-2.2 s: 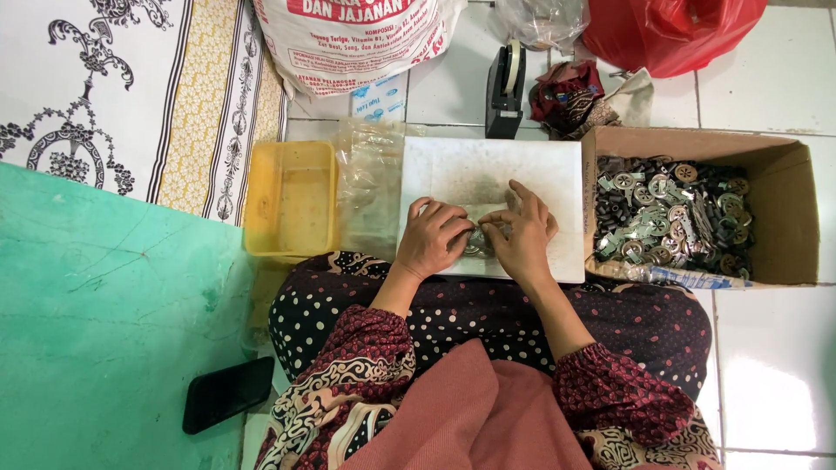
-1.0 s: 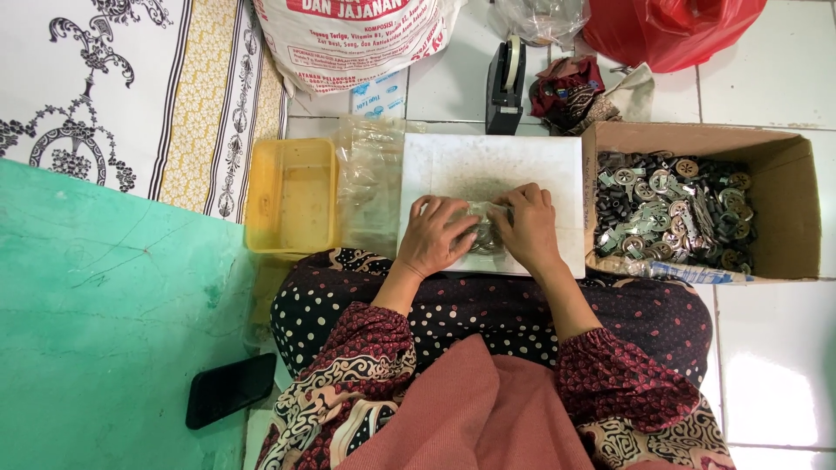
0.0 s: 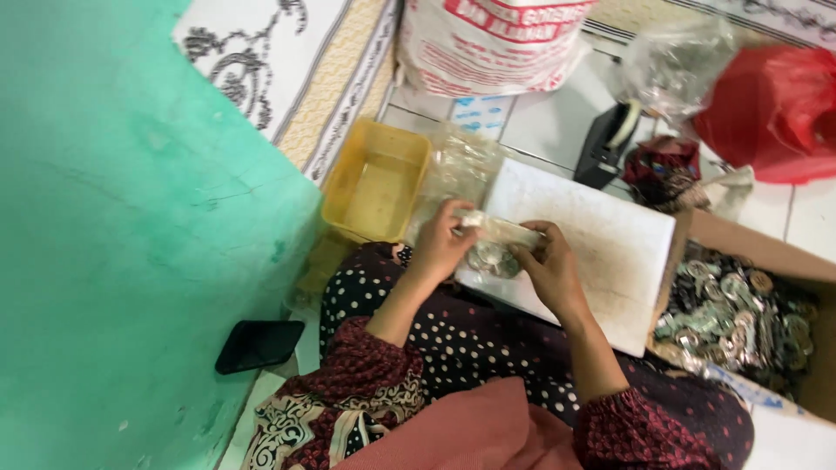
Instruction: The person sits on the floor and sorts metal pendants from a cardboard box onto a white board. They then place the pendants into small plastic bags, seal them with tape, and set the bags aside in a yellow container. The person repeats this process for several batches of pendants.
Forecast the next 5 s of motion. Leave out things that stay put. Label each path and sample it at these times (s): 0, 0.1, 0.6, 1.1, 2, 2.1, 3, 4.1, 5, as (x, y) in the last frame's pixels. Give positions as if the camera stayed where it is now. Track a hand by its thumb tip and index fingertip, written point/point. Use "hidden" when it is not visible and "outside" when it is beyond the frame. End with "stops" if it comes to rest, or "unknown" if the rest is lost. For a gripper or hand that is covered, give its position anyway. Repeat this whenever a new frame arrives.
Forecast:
small clear plastic bag of metal pendants: (494, 248) (459, 223) (399, 176) (415, 182) (403, 173) (406, 171) (399, 176) stops
left hand: (481, 235)/(472, 210) (444, 207)/(435, 181) (380, 162)/(367, 140) (405, 184)/(390, 179) (404, 180)/(388, 159) (406, 179)/(404, 162) (443, 193)/(445, 183) (671, 298)/(675, 290) (752, 278)/(758, 271)
right hand: (512, 248)/(524, 227) (476, 223)/(487, 200) (414, 162)/(419, 132) (419, 156)/(425, 130) (422, 152)/(430, 128) (424, 152)/(431, 129) (508, 262)/(495, 259) (696, 307)/(695, 282) (706, 291)/(711, 282)

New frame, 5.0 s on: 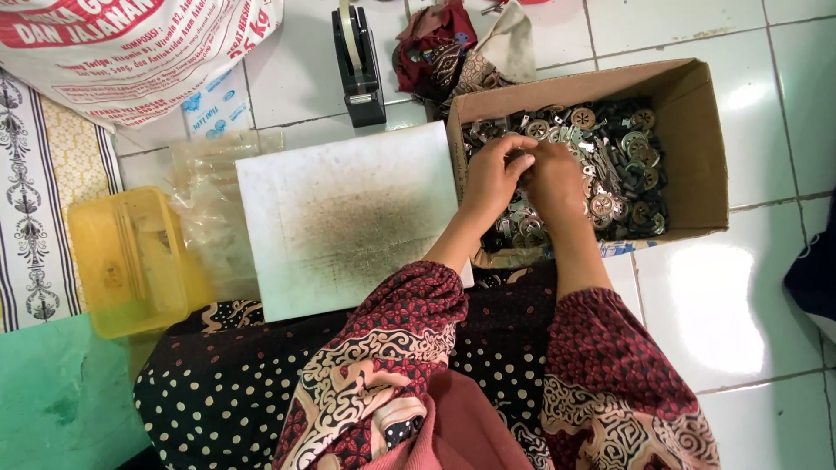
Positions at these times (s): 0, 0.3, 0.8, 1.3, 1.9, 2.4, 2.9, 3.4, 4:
first handful of small dark metal pieces: hidden (519, 160) (519, 161) (515, 157) (357, 230) stops
left hand: (531, 153)/(535, 140) (518, 148)/(529, 137) (523, 157)/(532, 140) (515, 158)/(529, 135) (350, 241)/(345, 207) (354, 241)/(340, 206) (341, 236)/(342, 210) (514, 203)/(519, 187) (504, 219)/(499, 214)
right hand: (527, 170)/(526, 158) (550, 191)/(547, 190) (577, 164)/(570, 151) (552, 167)/(554, 154) (356, 244)/(347, 221) (363, 233)/(354, 210) (363, 237)/(353, 216) (524, 183)/(518, 165) (526, 196)/(520, 182)

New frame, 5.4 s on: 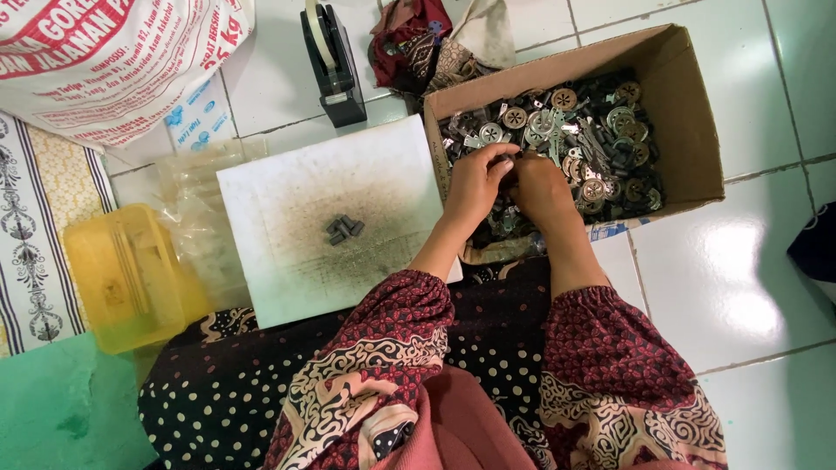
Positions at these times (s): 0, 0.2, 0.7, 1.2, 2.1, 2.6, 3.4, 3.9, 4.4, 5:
second handful of small dark metal pieces: (507, 161) (504, 160) (316, 198) (313, 231) hidden hidden hidden hidden hidden hidden
small dark metal clip: hidden hidden hidden hidden hidden (215, 257) (319, 188) stops
small shiny metal clip: hidden hidden hidden hidden hidden hidden hidden (392, 111) (345, 149) (285, 198)
left hand: (508, 163)/(517, 147) (504, 156)/(512, 136) (335, 195)/(329, 181) (304, 217)/(312, 210) (302, 212)/(305, 206) (320, 192)/(319, 187) (487, 210)/(486, 206) (407, 123)/(423, 106) (338, 194)/(338, 188) (499, 205)/(508, 199)
right hand: (516, 187)/(512, 177) (516, 173)/(515, 162) (460, 178)/(461, 164) (333, 250)/(320, 250) (346, 226)/(339, 216) (474, 159)/(469, 153) (505, 149)/(497, 149) (496, 162)/(493, 159) (503, 171)/(503, 164) (507, 168)/(508, 163)

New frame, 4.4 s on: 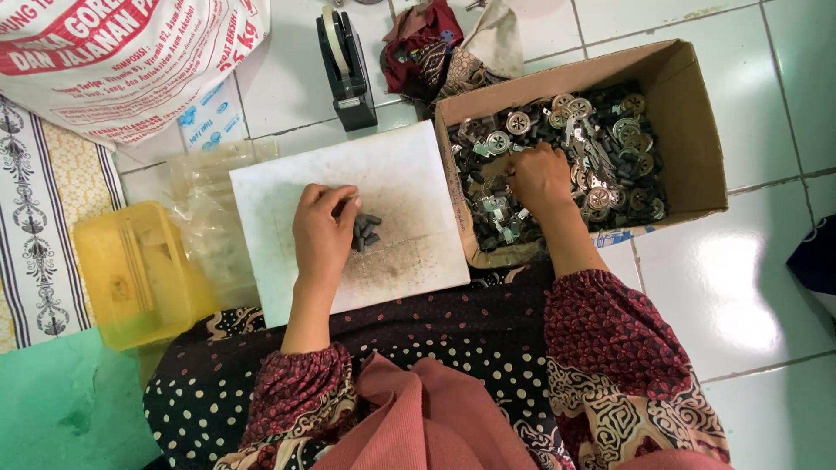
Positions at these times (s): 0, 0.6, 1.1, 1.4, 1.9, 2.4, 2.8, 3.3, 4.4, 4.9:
small shiny metal clip: (370, 154) (308, 199) stops
left hand: (353, 198)/(353, 193) (510, 213)/(518, 208) (506, 198)/(514, 179) (515, 216)/(523, 204) (510, 218)/(521, 209) (510, 215)/(516, 211) (500, 164)/(508, 155) (500, 165)/(509, 150) (499, 179)/(499, 158) (500, 180)/(501, 158)
right hand: (512, 180)/(513, 173) (516, 177)/(518, 173) (585, 132)/(583, 128) (572, 129)/(557, 130) (540, 163)/(535, 157) (518, 169)/(521, 168) (506, 180)/(512, 168) (539, 152)/(526, 138) (536, 171)/(539, 169) (529, 172)/(527, 162)

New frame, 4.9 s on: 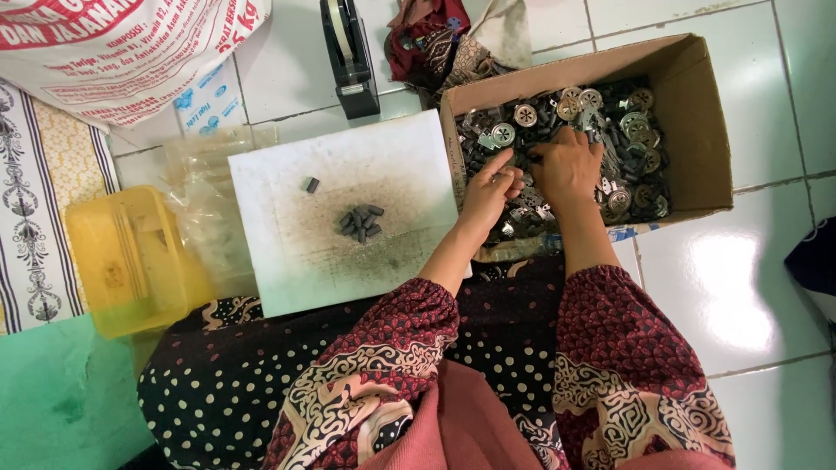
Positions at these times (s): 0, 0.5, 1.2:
right hand: (537, 166)/(535, 156) (547, 154)/(547, 152) (560, 165)/(554, 166)

